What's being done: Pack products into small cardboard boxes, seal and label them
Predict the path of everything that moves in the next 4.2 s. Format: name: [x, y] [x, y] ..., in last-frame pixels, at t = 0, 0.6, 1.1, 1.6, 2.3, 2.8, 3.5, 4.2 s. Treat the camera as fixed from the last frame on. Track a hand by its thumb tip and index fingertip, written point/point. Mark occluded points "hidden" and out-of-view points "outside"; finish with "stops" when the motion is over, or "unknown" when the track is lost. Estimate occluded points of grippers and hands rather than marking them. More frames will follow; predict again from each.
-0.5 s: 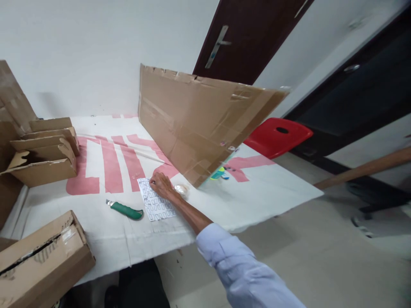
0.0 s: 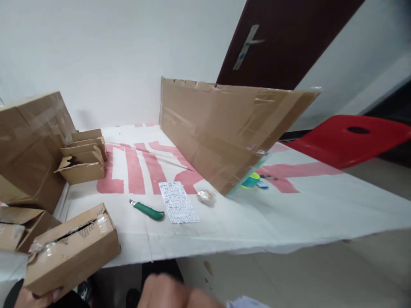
small cardboard box: hidden [89, 251] [94, 261] [94, 262] [93, 263] [94, 268] stops
green utility knife: [148, 210] [148, 210] [148, 210] [148, 210] [144, 210] [98, 240] [137, 211] hidden

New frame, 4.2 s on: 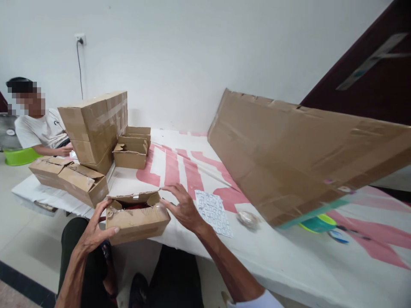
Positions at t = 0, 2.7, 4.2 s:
left hand: [117, 225]/[112, 201] [116, 217]/[113, 201] [124, 232]/[117, 200]
right hand: [162, 198]/[159, 190] [252, 209]/[246, 213] [122, 214]/[118, 216]

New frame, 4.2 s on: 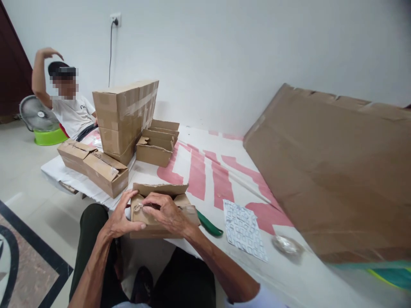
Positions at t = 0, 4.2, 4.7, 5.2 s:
left hand: [145, 226]/[138, 192] [141, 209]/[136, 192] [141, 216]/[138, 195] [138, 211]/[137, 193]
right hand: [144, 207]/[140, 208] [285, 233]/[270, 234] unknown

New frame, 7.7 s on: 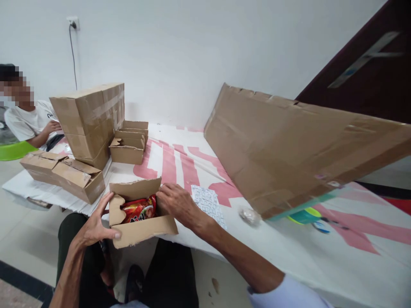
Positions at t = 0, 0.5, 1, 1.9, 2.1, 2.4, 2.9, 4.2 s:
red snack packet: [139, 209] [137, 210] [135, 212] [143, 167] [139, 152] [137, 167] [136, 167] [142, 148]
left hand: [120, 233]/[113, 193] [119, 235]/[113, 192] [118, 234]/[113, 192] [122, 170]/[116, 156] [122, 161]/[116, 148] [125, 165]/[119, 160] [125, 165]/[116, 163] [125, 148]/[113, 144]
right hand: [160, 199]/[157, 200] [146, 203]/[148, 207] [145, 204]/[147, 207] [163, 156]/[162, 143] [161, 151]/[152, 152] [148, 161]/[150, 170] [148, 163]/[148, 170] [160, 149]/[155, 145]

